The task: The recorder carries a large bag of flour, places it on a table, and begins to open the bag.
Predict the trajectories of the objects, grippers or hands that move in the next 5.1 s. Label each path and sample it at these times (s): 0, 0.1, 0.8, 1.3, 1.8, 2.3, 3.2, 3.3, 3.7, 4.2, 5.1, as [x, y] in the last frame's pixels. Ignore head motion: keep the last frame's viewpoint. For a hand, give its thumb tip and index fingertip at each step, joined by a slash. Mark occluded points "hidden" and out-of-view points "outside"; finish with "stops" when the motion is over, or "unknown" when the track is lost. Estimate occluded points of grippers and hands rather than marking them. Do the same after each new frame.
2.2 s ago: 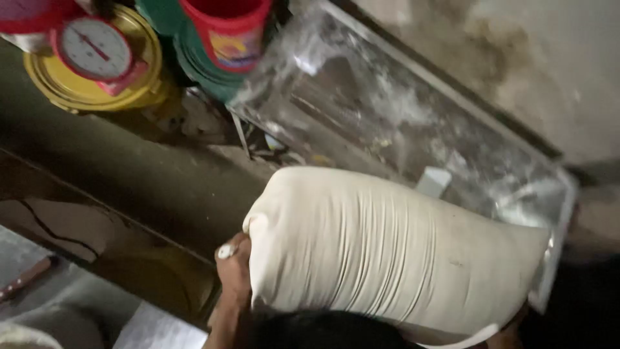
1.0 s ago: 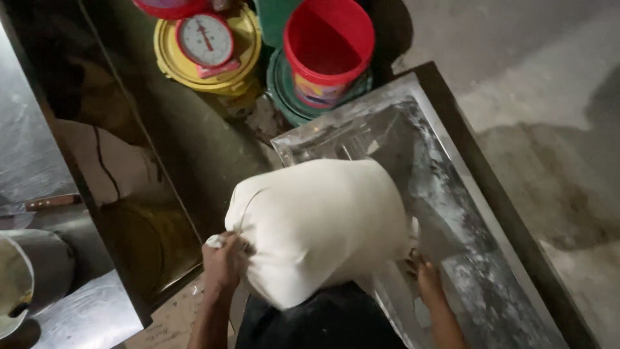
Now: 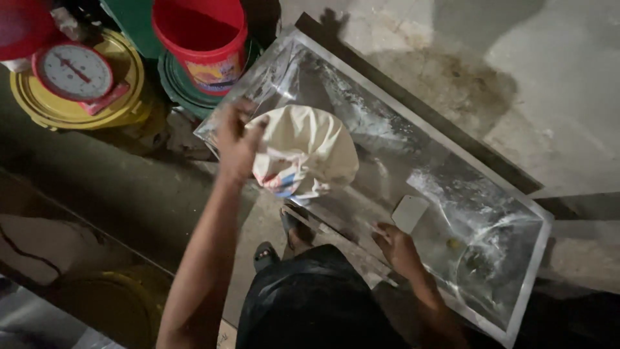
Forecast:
white flour sack with red and blue print: [304, 152] [304, 152] [304, 152] [304, 152] [308, 150] [302, 151] [299, 158] [293, 156] [288, 150] [284, 152] [284, 153]
left hand: [267, 124]/[254, 110] [252, 125]/[235, 108] [485, 174]/[487, 145] [338, 211]/[341, 199] [243, 203]/[227, 191] [347, 164]/[346, 157] [266, 164]/[264, 158] [264, 158]/[263, 153] [264, 140]/[265, 138] [269, 141]/[270, 140] [265, 138]/[268, 138]
right hand: [376, 236]/[378, 226] [374, 234]/[375, 221] [455, 158]/[424, 144] [369, 167]/[371, 144] [386, 158]/[388, 160] [385, 173]/[388, 176] [274, 133]/[271, 121] [273, 133]/[273, 128] [271, 131]/[269, 127] [271, 134]/[266, 130] [265, 135]/[262, 131]

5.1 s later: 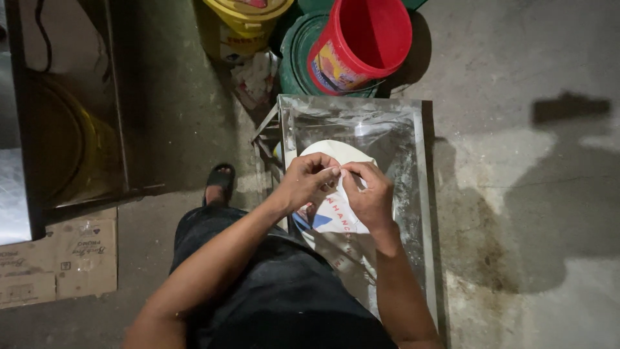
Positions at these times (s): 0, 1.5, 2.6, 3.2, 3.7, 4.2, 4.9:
left hand: [335, 169]/[337, 172] [340, 172]/[339, 173] [328, 170]/[329, 160] [338, 174]/[336, 170] [338, 177]/[339, 175] [333, 174]/[336, 169] [335, 177]/[331, 174]

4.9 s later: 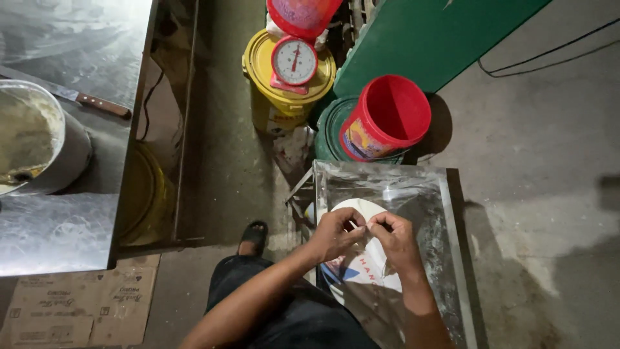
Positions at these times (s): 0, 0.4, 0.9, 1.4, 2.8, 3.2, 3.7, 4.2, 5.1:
left hand: [363, 230]/[361, 228] [362, 232]/[360, 227] [362, 230]/[360, 227] [363, 227]/[361, 225] [362, 223]/[364, 219] [363, 224]/[363, 222] [360, 224]/[361, 222] stops

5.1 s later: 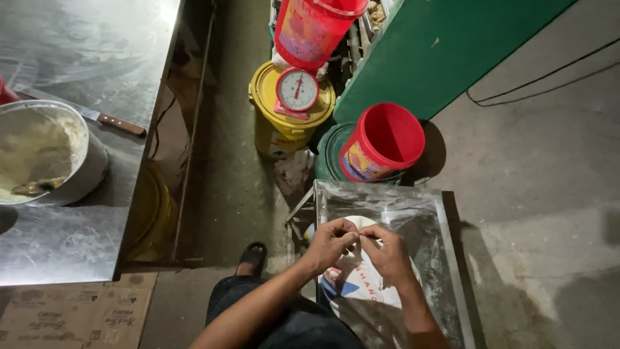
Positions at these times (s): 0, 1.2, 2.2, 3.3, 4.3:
right hand: [360, 237]/[360, 233] [367, 236]/[366, 234] [368, 235]/[366, 232] [366, 233]/[364, 230] [369, 227]/[366, 231]

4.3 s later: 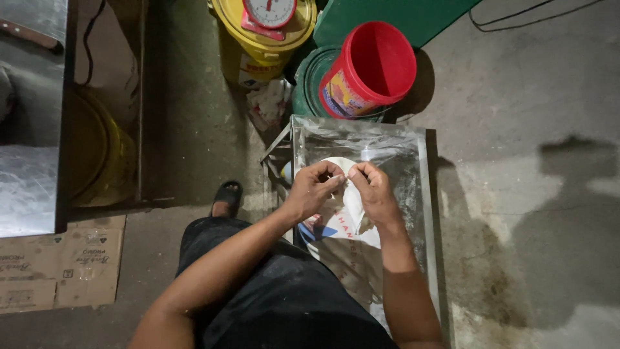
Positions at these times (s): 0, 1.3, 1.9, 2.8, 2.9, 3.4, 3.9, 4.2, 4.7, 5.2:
right hand: [351, 172]/[347, 175] [350, 177]/[347, 172] stops

